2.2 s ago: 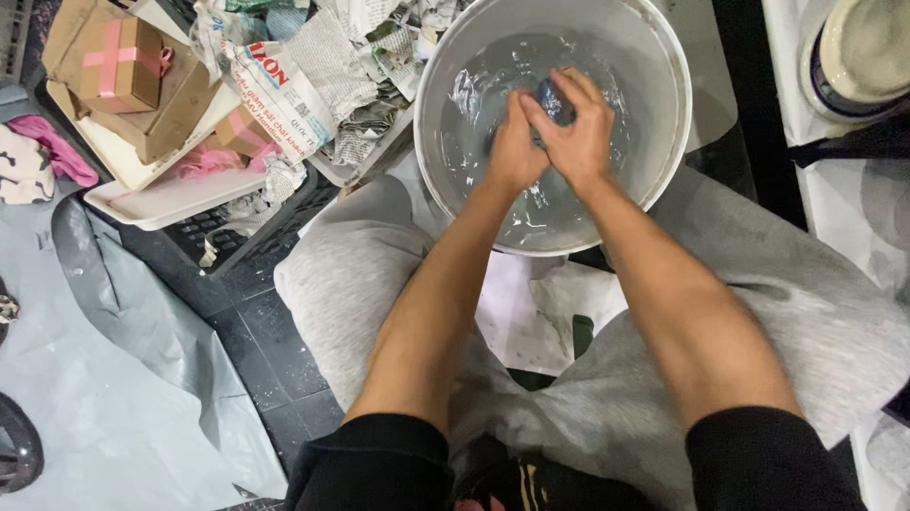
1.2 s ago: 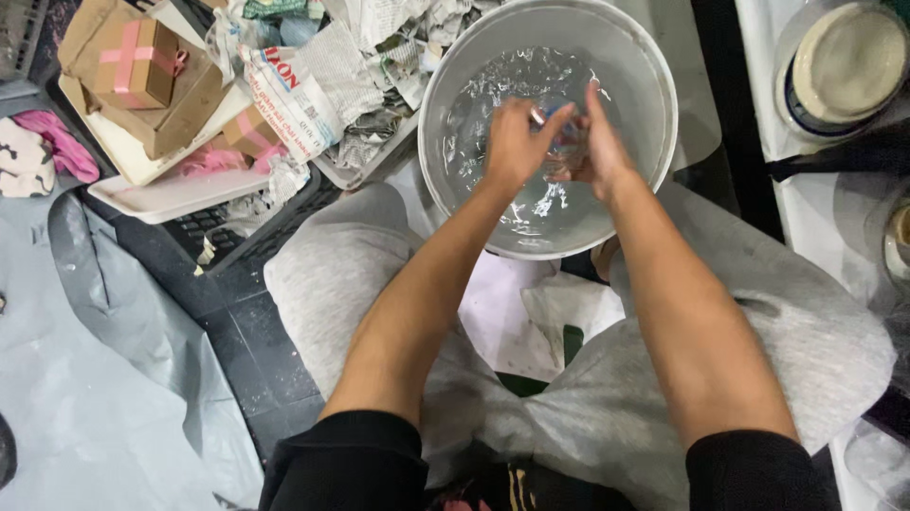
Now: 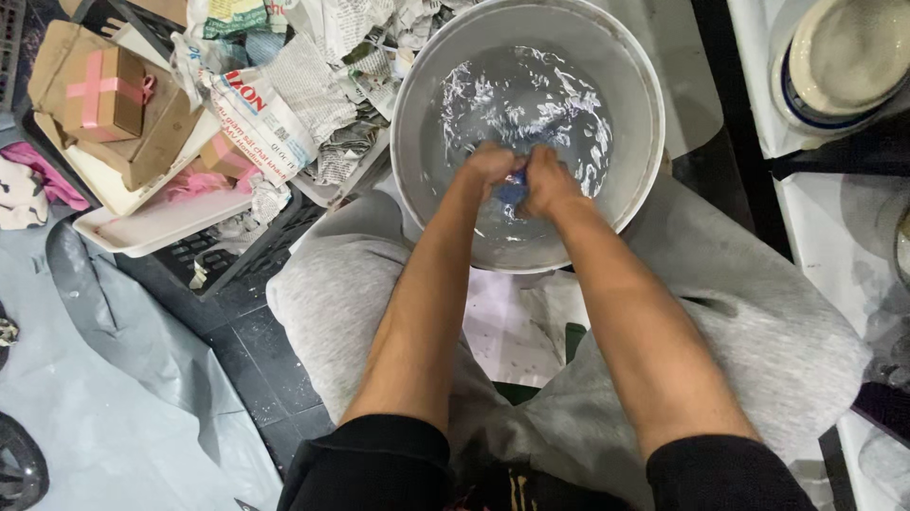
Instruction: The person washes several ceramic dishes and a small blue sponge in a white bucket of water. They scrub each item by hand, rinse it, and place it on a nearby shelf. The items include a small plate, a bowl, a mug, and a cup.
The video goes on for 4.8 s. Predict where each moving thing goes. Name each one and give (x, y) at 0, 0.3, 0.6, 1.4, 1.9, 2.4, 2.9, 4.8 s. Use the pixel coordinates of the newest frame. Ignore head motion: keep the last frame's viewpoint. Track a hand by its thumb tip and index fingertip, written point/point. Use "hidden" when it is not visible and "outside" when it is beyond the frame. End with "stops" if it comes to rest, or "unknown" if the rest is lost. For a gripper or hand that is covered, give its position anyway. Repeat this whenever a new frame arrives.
clear glass with blue pattern: (513, 179) (505, 170) (500, 183) (523, 178) (501, 178) (513, 183) (519, 157) (487, 113)
left hand: (522, 159)/(520, 165) (497, 152)/(487, 150) (481, 131)/(473, 147) (516, 133)/(513, 158) (490, 145)/(493, 166) (499, 149)/(509, 173) (533, 140)/(498, 118) (420, 20)/(415, 40)
right hand: (523, 216)/(539, 157) (501, 179)/(514, 154) (502, 159)/(493, 156) (528, 146)/(535, 158) (503, 161)/(506, 160) (507, 169)/(501, 171) (539, 149)/(524, 147) (517, 119)/(529, 89)

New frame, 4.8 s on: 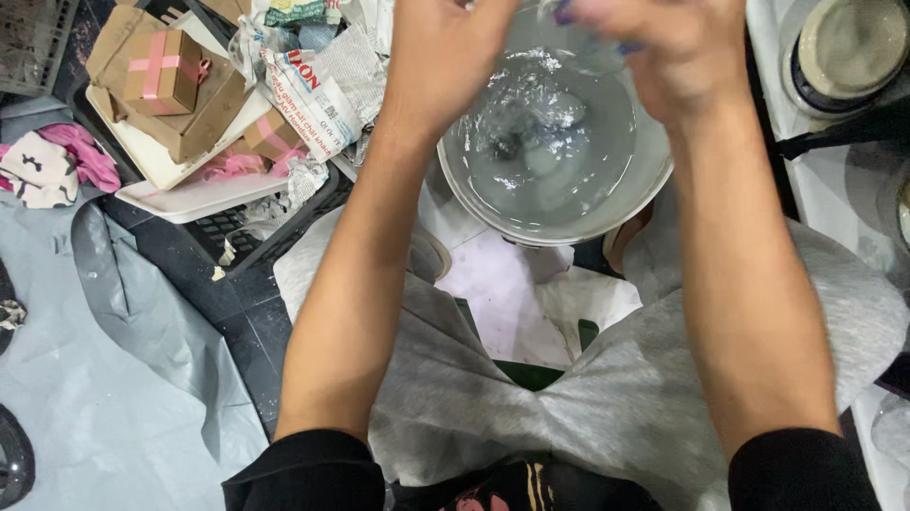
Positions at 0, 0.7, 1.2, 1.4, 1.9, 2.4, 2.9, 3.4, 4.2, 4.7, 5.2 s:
clear glass with blue pattern: (576, 26) (558, 117) (594, 69) (535, 135) (576, 75) (595, 9) outside hidden hidden hidden hidden
left hand: outside (505, 84)/(499, 43) (511, 50)/(494, 11) (501, 72)/(495, 33) (526, 115)/(539, 20) outside/(554, 12) outside (635, 113)/(638, 83) (648, 151)/(658, 110) (711, 146)/(751, 83) (706, 144)/(736, 87)
right hand: (603, 25)/(610, 6) (559, 147)/(547, 105) (562, 86)/(558, 75) (529, 177)/(551, 114) (613, 16)/(572, 52) (625, 55)/outside (682, 43)/outside unknown

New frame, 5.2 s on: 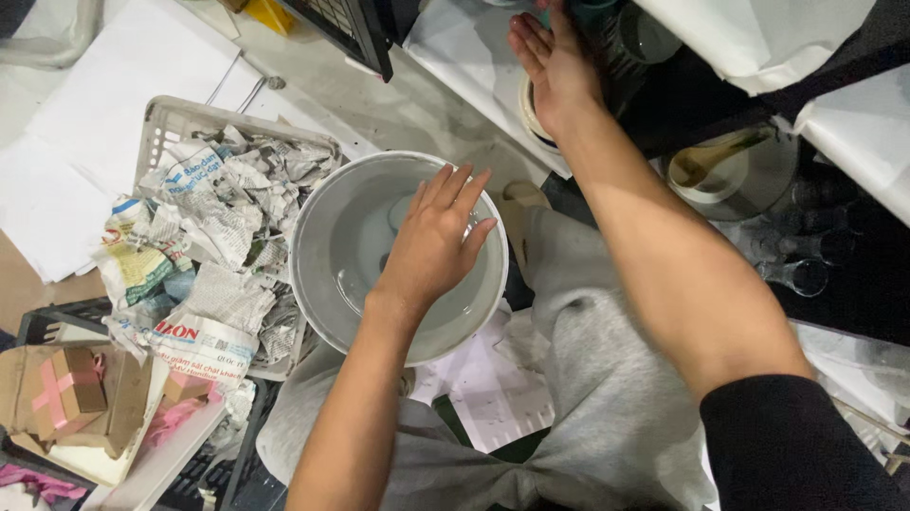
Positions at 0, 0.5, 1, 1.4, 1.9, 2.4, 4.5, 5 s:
teal plastic mug: (597, 14) (543, 40) (370, 201) (418, 241) (431, 239) (436, 274) (425, 298) (425, 298)
left hand: (491, 225)/(484, 173) (445, 228)/(434, 185) (346, 267)/(337, 240) (361, 277)/(345, 250) (365, 279)/(363, 256) (381, 283)/(380, 257) (479, 220)/(479, 196) (524, 180)/(516, 144)
right hand: (561, 11)/(539, 7) (518, 51)/(493, 54) (396, 197)/(410, 220) (424, 254)/(442, 245) (445, 267)/(458, 257) (465, 271)/(465, 266) unknown

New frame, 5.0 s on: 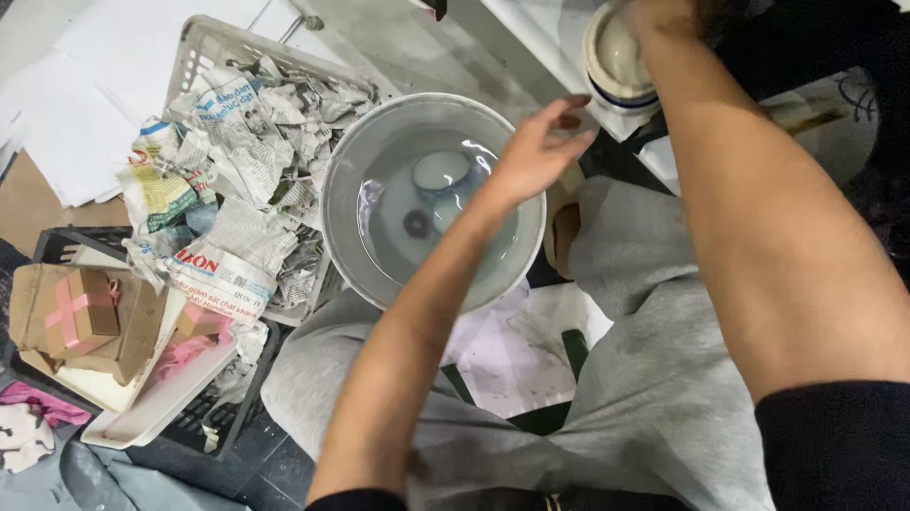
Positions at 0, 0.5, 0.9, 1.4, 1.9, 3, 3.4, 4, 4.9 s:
ceramic cup with colorful stripes: hidden (629, 0) outside (542, 3) (450, 197) (459, 238) (431, 202) (425, 194) (426, 232)
cream ceramic pot with blue band: (623, 57) (647, 54) (703, 5) (681, 20) stops
left hand: (587, 135)/(582, 95) (631, 68)/(620, 48) (657, 70)/(646, 45) (587, 182)/(580, 149) (411, 158)/(434, 154) (446, 238)/(440, 232) (419, 209)/(409, 198) (414, 221)/(420, 208) (411, 250)/(414, 231)

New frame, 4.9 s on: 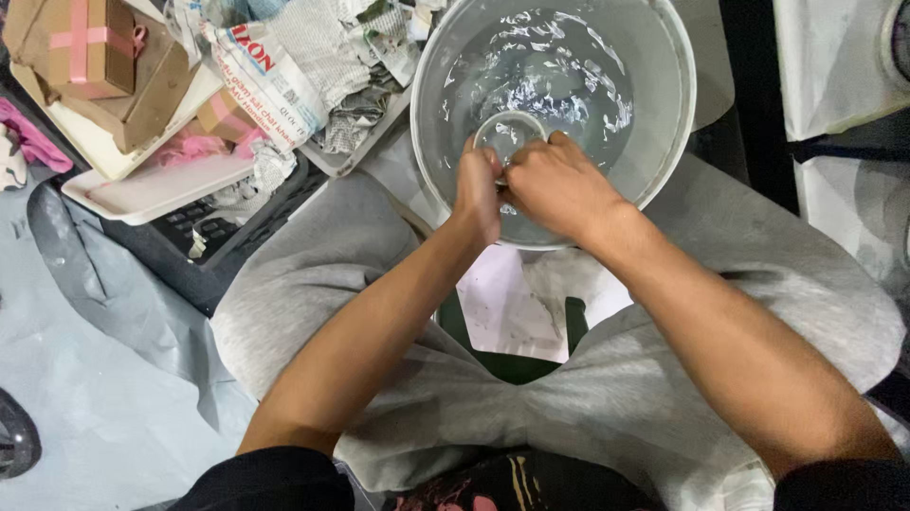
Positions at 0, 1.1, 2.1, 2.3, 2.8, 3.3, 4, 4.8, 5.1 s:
ceramic cup with colorful stripes: (509, 146) (546, 141) (582, 117) (591, 110) (573, 124) (545, 100) (559, 108) (555, 100) (564, 115)
left hand: (491, 158)/(499, 140) (532, 80)/(539, 99) (576, 92)/(573, 48) (615, 135)/(597, 66) (598, 195)/(595, 64) (558, 154)/(544, 52) (577, 168)/(559, 47) (571, 130)/(549, 49) (527, 74)/(537, 70)
right hand: (508, 199)/(527, 189) (563, 68)/(555, 91) (615, 53)/(574, 63) (635, 43)/(589, 60) (638, 53)/(586, 56) (533, 195)/(544, 123) (574, 165)/(639, 38) (608, 99)/(573, 93) (603, 64)/(562, 80)

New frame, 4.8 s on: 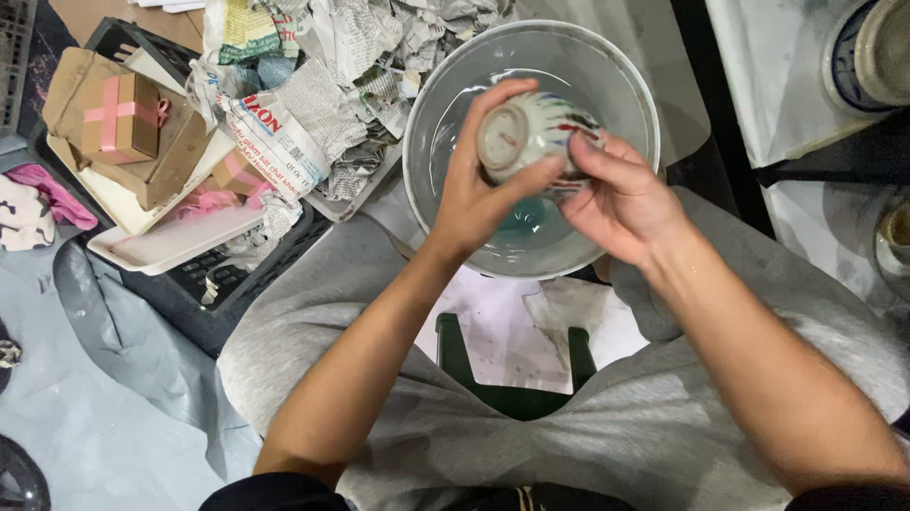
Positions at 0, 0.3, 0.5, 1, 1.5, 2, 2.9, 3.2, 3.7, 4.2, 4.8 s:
ceramic cup with colorful stripes: (537, 139) (547, 151) (533, 158) (550, 164) (529, 170) (555, 169) (524, 193) (514, 190) (525, 164) (544, 162) (542, 158)
left hand: (551, 165)/(529, 97) (512, 117)/(521, 114) (499, 117)/(533, 119) (530, 115)/(553, 108) (506, 113)/(534, 133) (554, 124)/(580, 144) (509, 196)/(505, 192) (496, 187)/(487, 177) (517, 178)/(507, 137) (545, 164)/(539, 142) (530, 95)/(544, 137)
right hand: (584, 136)/(554, 132) (578, 107)/(544, 121) (573, 107)/(542, 149) (611, 85)/(580, 99) (533, 153)/(547, 183) (605, 98)/(572, 134) (542, 190)/(546, 177) (526, 176)/(544, 167) (538, 166)/(529, 152) (550, 131)/(534, 140) (562, 104)/(533, 130)

